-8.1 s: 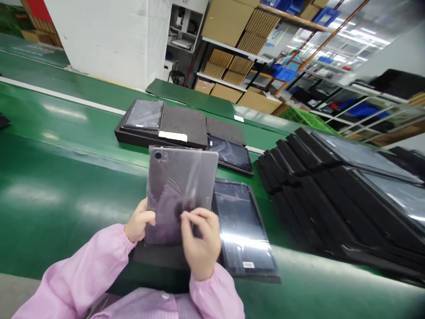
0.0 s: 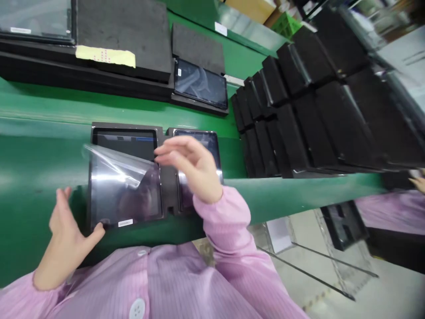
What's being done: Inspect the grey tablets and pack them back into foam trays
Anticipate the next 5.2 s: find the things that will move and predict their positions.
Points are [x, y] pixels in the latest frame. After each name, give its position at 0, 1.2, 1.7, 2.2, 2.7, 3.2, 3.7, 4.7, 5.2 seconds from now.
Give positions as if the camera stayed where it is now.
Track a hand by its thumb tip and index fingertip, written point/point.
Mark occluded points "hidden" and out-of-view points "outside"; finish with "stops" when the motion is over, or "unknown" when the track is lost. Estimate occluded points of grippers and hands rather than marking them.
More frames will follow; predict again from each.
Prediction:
grey tablet: [126, 175] [126, 175] [126, 175] [126, 175] [127, 176] [102, 182] [103, 181] [151, 106] [152, 184]
grey tablet: [196, 168] [196, 168] [196, 168] [196, 168] [200, 173] [145, 176] [135, 176] [151, 154] [136, 171]
clear protective film: [124, 182] [137, 175] [137, 175] [137, 175] [127, 180] hidden hidden hidden hidden
clear protective film: [196, 168] hidden [207, 176] [193, 169] [201, 174] [145, 176] [134, 177] [151, 155] hidden
left hand: [101, 218]/[65, 188] [181, 202]/[167, 173] [184, 202]/[168, 171] unknown

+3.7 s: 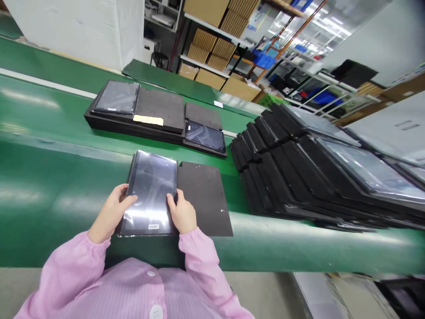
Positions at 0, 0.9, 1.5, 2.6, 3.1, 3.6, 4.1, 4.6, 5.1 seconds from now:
grey tablet: [131, 191] [174, 145] [175, 176] [192, 174] [196, 173] [190, 180] [191, 176] [191, 186] [194, 205]
grey tablet: [151, 193] [169, 174] [164, 177] [175, 177] [178, 176] [173, 182] [175, 178] [173, 186] [176, 205]
clear protective film: [151, 193] [169, 174] hidden hidden hidden hidden hidden hidden hidden
left hand: [136, 192]/[132, 186] [139, 175]/[139, 163] [146, 132]/[157, 139] [165, 134]/[170, 142] [167, 135]/[172, 141] [165, 136]/[171, 144] [164, 134]/[167, 146] [168, 139]/[172, 148] [177, 155]/[181, 159]
right hand: [168, 196]/[173, 191] [177, 181]/[180, 180] [150, 212]/[164, 169] [199, 193]/[184, 181] [202, 195]/[188, 181] [190, 208]/[186, 191] [197, 200]/[188, 186] [187, 218]/[188, 196] [170, 227]/[189, 204]

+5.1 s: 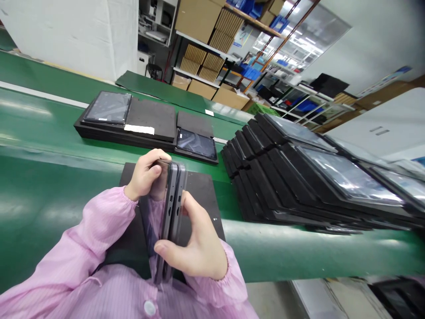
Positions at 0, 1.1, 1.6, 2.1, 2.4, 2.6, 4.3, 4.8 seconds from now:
grey tablet: [177, 217] [172, 218] [171, 217] [171, 218] [167, 220] [168, 219] [177, 217] [178, 219]
grey tablet: [160, 217] [157, 219] [156, 220] [156, 221] [154, 223] [154, 224] [161, 215] [161, 212]
right hand: [152, 241]/[173, 216] [147, 240]/[169, 218] [147, 241]/[169, 219] [145, 243]/[165, 217] [147, 249]/[166, 224] [150, 249]/[165, 225] [158, 232]/[179, 216] [163, 242]/[180, 225]

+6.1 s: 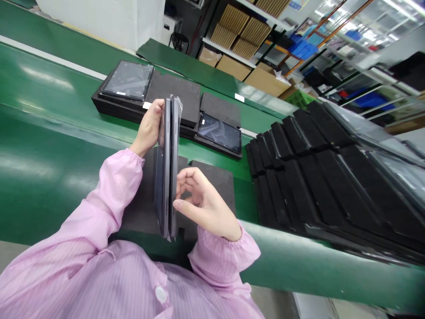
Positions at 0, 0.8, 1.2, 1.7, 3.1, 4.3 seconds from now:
grey tablet: [175, 167] [168, 172] [162, 196] [177, 211] [173, 215] hidden
grey tablet: [165, 167] [157, 175] [152, 197] [164, 211] [161, 212] hidden
left hand: [156, 105]/[170, 116] [141, 98]/[164, 131] [135, 123]/[162, 138] [165, 132]/[171, 150] [185, 161]/[192, 120] unknown
right hand: [171, 203]/[177, 181] [153, 208]/[162, 169] [135, 290]/[178, 182] [150, 266]/[174, 210] [181, 175]/[186, 128] [186, 172]/[189, 147]

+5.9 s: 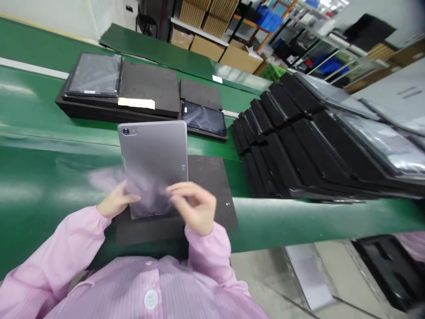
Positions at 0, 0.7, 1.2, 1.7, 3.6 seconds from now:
grey tablet: [155, 167] [173, 177] [225, 189] [216, 192] [217, 194]
grey tablet: [124, 168] hidden hidden hidden [161, 174]
right hand: [172, 194]/[170, 197] [202, 195]/[198, 189] [222, 216]/[222, 208] [201, 208]/[199, 199] [165, 210]/[175, 193]

